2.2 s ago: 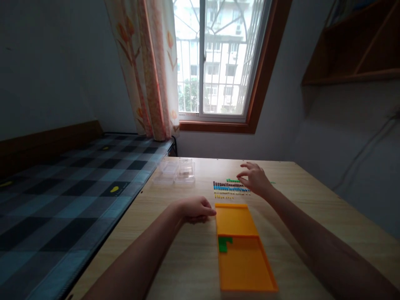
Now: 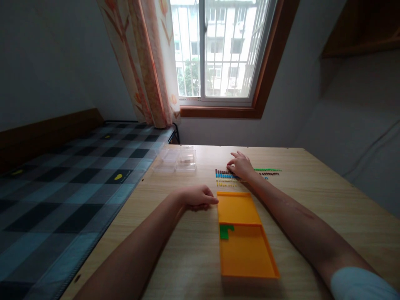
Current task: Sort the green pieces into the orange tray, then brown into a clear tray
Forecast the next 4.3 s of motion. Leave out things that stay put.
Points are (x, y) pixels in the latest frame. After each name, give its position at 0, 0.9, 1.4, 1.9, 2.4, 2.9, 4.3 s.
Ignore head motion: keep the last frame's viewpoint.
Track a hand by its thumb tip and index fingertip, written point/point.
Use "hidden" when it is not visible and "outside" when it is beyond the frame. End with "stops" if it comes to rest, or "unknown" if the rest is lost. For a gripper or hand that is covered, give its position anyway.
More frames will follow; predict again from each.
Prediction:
small green piece: (228, 169) (234, 202) (241, 238) (235, 235) stops
right hand: (228, 167)/(227, 166) (241, 233)/(240, 239) (243, 235)/(248, 244) (240, 238)/(243, 246) (239, 237)/(237, 242) (239, 237)/(237, 243) (233, 164)/(231, 165)

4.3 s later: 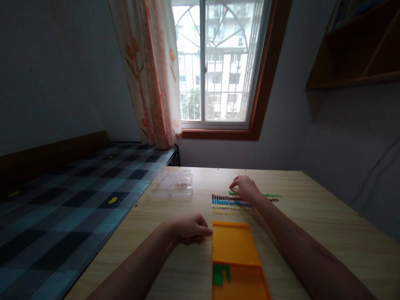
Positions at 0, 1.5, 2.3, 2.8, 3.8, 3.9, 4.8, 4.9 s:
small green piece: (230, 193) (230, 194) (230, 193) (230, 192) (237, 198) (239, 259) outside outside
right hand: (231, 189)/(230, 190) (231, 190)/(230, 189) (233, 187)/(232, 187) (230, 191)/(229, 190) (239, 197)/(236, 197) (245, 259)/(242, 267) outside outside

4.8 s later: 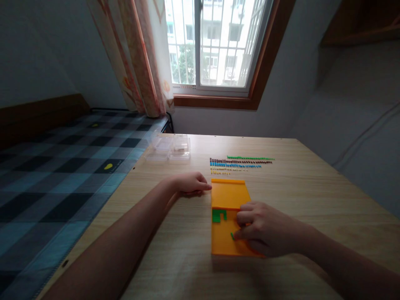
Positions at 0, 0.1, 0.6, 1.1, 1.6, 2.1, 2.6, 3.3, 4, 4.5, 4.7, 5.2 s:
small green piece: (233, 236) (232, 236) (227, 232) (221, 221) (221, 218) (220, 218) stops
right hand: (246, 240)/(235, 243) (244, 238)/(235, 242) (238, 235)/(228, 234) (235, 226)/(223, 226) (235, 221)/(223, 220) (233, 221)/(222, 221) (236, 218)/(229, 222) (236, 219)/(227, 223) (250, 183)/(240, 182) (250, 166)/(242, 161) (237, 150)/(234, 149) (225, 158)/(224, 158)

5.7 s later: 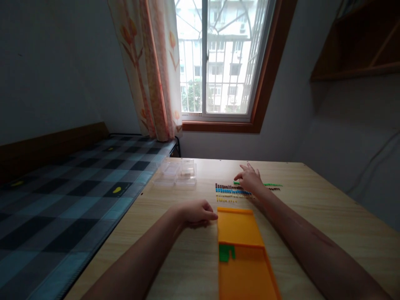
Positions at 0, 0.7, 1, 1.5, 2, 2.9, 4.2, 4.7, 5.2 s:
right hand: (239, 180)/(234, 180) (234, 180)/(230, 178) stops

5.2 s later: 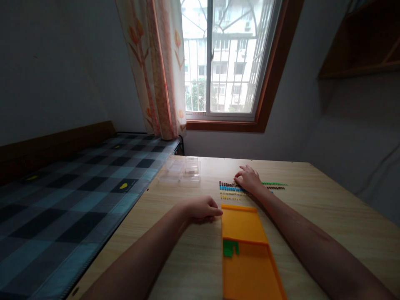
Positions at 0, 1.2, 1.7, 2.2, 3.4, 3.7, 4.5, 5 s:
right hand: (235, 179)/(235, 178) (236, 179)/(235, 178) (236, 179)/(235, 179) (236, 179)/(235, 179) (236, 175)/(236, 177) (240, 173)/(238, 173) (235, 176)/(235, 177) (238, 170)/(237, 172)

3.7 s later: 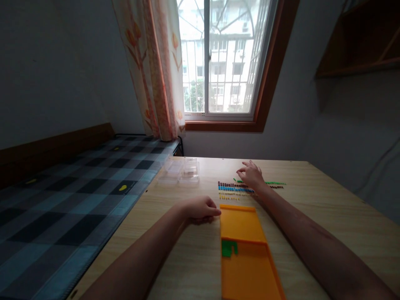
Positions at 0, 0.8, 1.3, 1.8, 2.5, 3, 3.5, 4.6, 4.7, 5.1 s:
small green piece: (235, 179) (233, 179) (235, 172) hidden hidden hidden (239, 260) stops
right hand: (239, 172)/(237, 173) (234, 176)/(234, 177) (236, 170)/(235, 171) (253, 260)/(257, 268) (248, 268)/(260, 274) (249, 269)/(254, 275) (247, 265)/(241, 265) stops

